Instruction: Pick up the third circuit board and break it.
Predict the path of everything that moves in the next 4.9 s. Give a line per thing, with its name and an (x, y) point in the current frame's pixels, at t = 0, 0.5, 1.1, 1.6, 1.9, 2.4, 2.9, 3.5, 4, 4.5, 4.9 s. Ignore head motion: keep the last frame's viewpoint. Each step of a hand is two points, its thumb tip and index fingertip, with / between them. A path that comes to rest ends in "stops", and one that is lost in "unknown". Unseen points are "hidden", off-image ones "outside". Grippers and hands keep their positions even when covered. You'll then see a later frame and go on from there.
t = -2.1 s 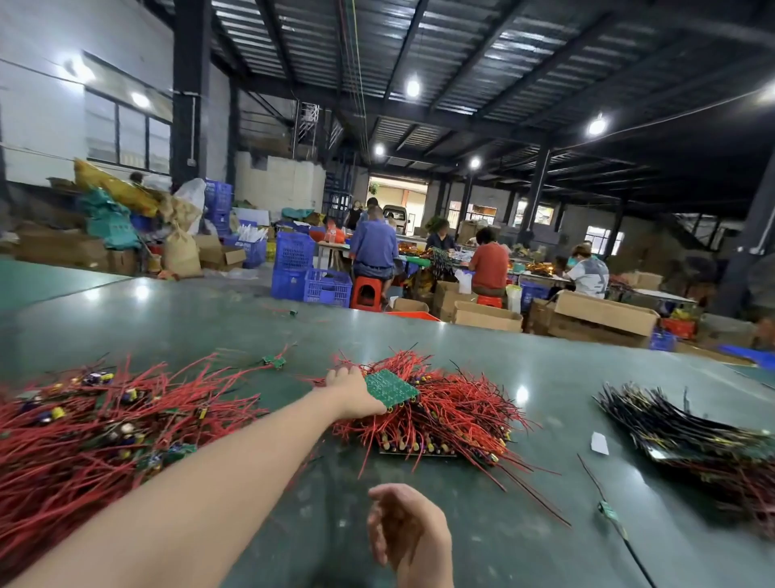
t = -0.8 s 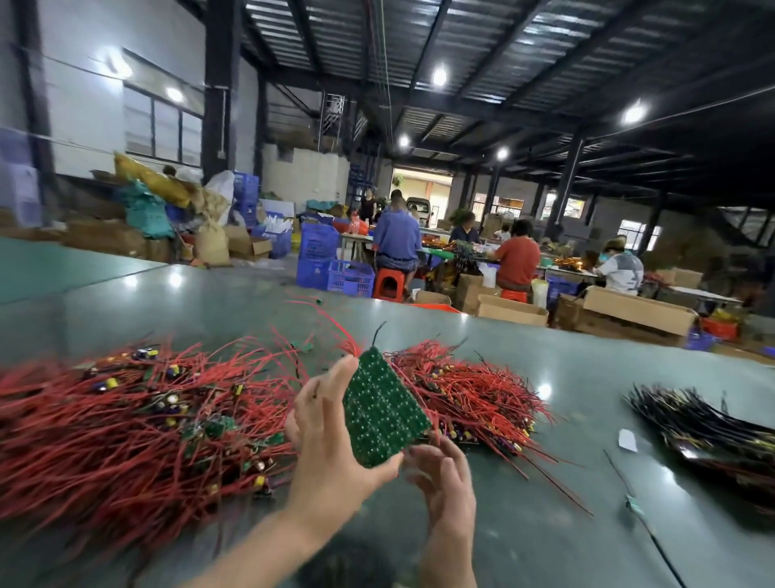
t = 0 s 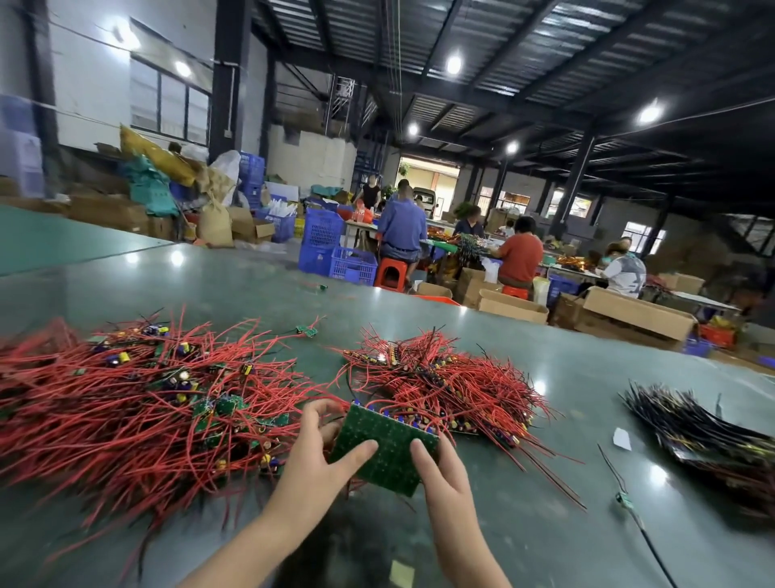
green circuit board panel with red wires: (384, 449) (387, 463) (387, 458) (388, 457) (392, 456) (433, 455) (469, 472) (456, 453) (399, 446) (359, 453) (367, 454)
green half panel with red wires: hidden hidden hidden hidden hidden (365, 421) (381, 266) hidden hidden hidden hidden
left hand: (373, 449)/(347, 414) (382, 450)/(365, 430) (378, 462)/(370, 440) (379, 460)/(368, 447) (380, 460)/(367, 450) (383, 438)/(379, 410) (399, 271)/(386, 256) (414, 333)/(417, 328) (389, 451)/(377, 455) (375, 471)/(349, 437) (378, 466)/(352, 437)
right hand: (408, 449)/(400, 437) (401, 446)/(400, 438) (394, 459)/(402, 442) (394, 458)/(408, 449) (394, 456)/(409, 452) (404, 441)/(416, 425) (447, 451)/(441, 447) (468, 448)/(442, 431) (417, 443)/(402, 433) (398, 451)/(408, 448) (397, 452)/(400, 423)

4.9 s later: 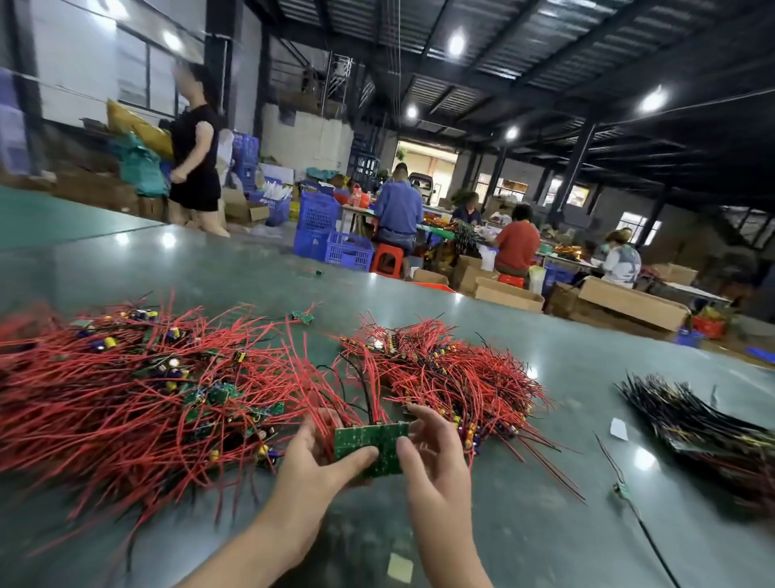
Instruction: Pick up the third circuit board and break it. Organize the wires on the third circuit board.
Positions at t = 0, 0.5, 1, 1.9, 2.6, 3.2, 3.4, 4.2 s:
green circuit board panel with red wires: (371, 449) (363, 456) (359, 460) (352, 450) (343, 435) stops
small circuit board with red and black wires: hidden hidden hidden (443, 441) (387, 431) (375, 443) (377, 441) (448, 421)
left hand: (379, 458)/(351, 427) (369, 464)/(348, 428) (367, 466)/(341, 438) (365, 457)/(349, 423) (376, 447)/(372, 430) (368, 453)/(364, 425) (369, 450)/(363, 426) (347, 450)/(324, 401)
right hand: (398, 443)/(402, 413) (384, 456)/(383, 419) (378, 464)/(377, 427) (441, 439)/(453, 422) (394, 440)/(387, 423) (376, 453)/(374, 432) (376, 450)/(378, 432) (445, 422)/(447, 410)

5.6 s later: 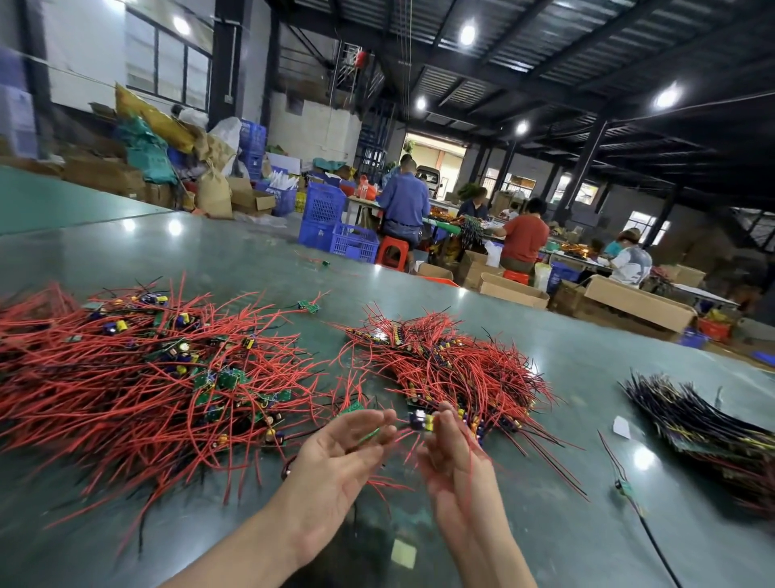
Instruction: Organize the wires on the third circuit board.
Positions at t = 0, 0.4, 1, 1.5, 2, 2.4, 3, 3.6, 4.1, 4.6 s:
small circuit board with red and black wires: (421, 421) (384, 452) (376, 448) (372, 457) (355, 459) hidden hidden (351, 462) (337, 450) (371, 438)
left hand: (382, 449)/(388, 425) (405, 467)/(415, 465) (389, 429)/(388, 454) (396, 448)/(409, 458) (382, 451)/(394, 460) (396, 477)/(401, 492) (379, 456)/(381, 479) (361, 447)/(388, 440) (347, 414)/(358, 417) (351, 419)/(343, 416)
right hand: (435, 420)/(433, 404) (397, 431)/(392, 429) (393, 435)/(397, 444) (408, 430)/(403, 431) (433, 416)/(421, 414) (433, 418)/(429, 415) (452, 414)/(433, 409) (462, 408)/(448, 393) (453, 410)/(419, 429) (384, 439)/(377, 424)

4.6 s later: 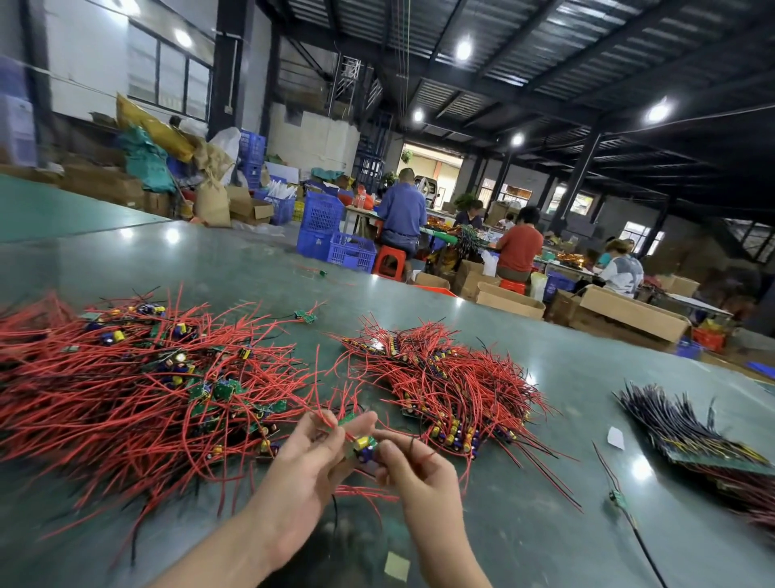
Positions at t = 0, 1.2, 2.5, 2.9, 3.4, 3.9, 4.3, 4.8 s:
small circuit board with red and black wires: (364, 449) (384, 434) (421, 456) (407, 445) (412, 450) (419, 460) (414, 455) (429, 444)
left hand: (345, 429)/(337, 426) (330, 431)/(356, 437) (331, 470)/(338, 478) (318, 440)/(326, 443) (305, 458)/(317, 458) (299, 490)/(298, 504) (278, 483)/(300, 488) (295, 469)/(296, 476)
right hand: (377, 449)/(370, 434) (442, 432)/(439, 431) (514, 432)/(510, 434) (509, 436)/(504, 441) (509, 433)/(506, 435) (517, 433)/(515, 432) (512, 433)/(509, 430) (529, 429)/(525, 426)

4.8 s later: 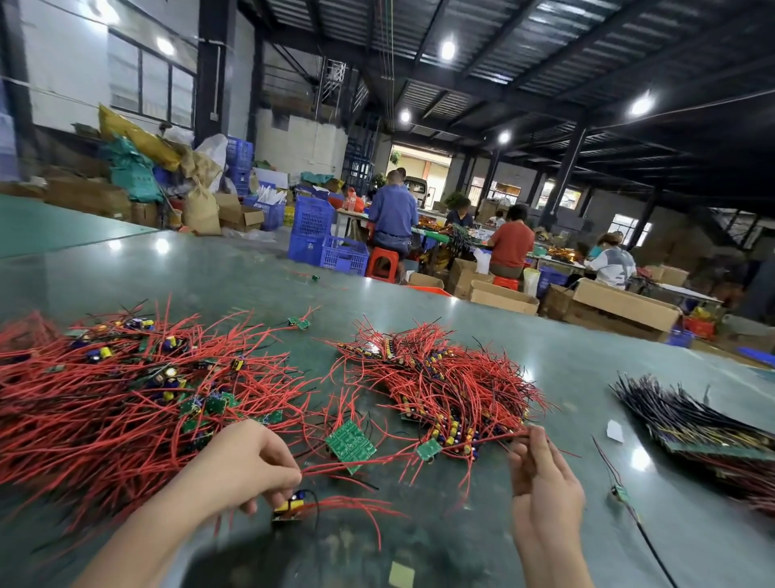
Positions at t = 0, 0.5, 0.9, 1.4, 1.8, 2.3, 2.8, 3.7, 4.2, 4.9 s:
small circuit board with red and black wires: (429, 450) (425, 458) (396, 457) (397, 448) (242, 332) hidden hidden hidden hidden hidden
narrow circuit board strip with yellow capacitors and wires: (288, 508) (288, 508) (288, 508) (288, 508) (288, 508) (286, 509) (283, 509) (316, 491) (355, 444) (361, 453)
left hand: (293, 482)/(293, 490) (275, 496)/(275, 508) (459, 509)/(402, 389) (394, 444)/(425, 462) (239, 331)/(253, 342) (353, 467)/(327, 440) (316, 439)/(319, 457) (307, 401)/(329, 411) (353, 452)/(356, 438) (364, 469)/(365, 444)
right hand: (529, 429)/(525, 426) (525, 419)/(521, 419) (487, 339)/(478, 342) (499, 344)/(484, 345) (458, 387)/(428, 390) (389, 448)/(374, 446) (355, 483)/(331, 488) (331, 492)/(331, 476) (357, 474)/(362, 466) (354, 474)/(360, 458)

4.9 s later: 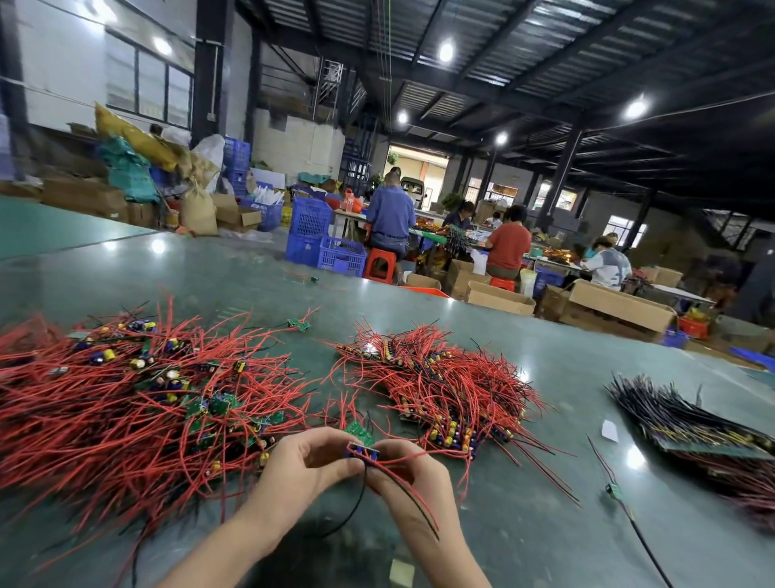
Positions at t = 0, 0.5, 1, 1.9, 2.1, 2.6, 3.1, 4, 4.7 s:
narrow circuit board strip with yellow capacitors and wires: (362, 453) (357, 457) (360, 459) (374, 449) (361, 445) (366, 455) (379, 468) (336, 462) (323, 452)
left hand: (366, 469)/(367, 445) (360, 471)/(365, 443) (355, 473)/(364, 456) (379, 466)/(394, 467) (369, 463)/(384, 461) (379, 470)/(381, 484) (377, 450)/(394, 484) (369, 447)/(325, 484) (354, 438)/(309, 484)
right hand: (356, 474)/(362, 459) (364, 479)/(358, 467) (366, 477)/(351, 470) (372, 456)/(363, 426) (371, 450)/(364, 419) (374, 448)/(363, 427) (391, 444)/(374, 442) (424, 429)/(411, 425) (447, 427)/(439, 422)

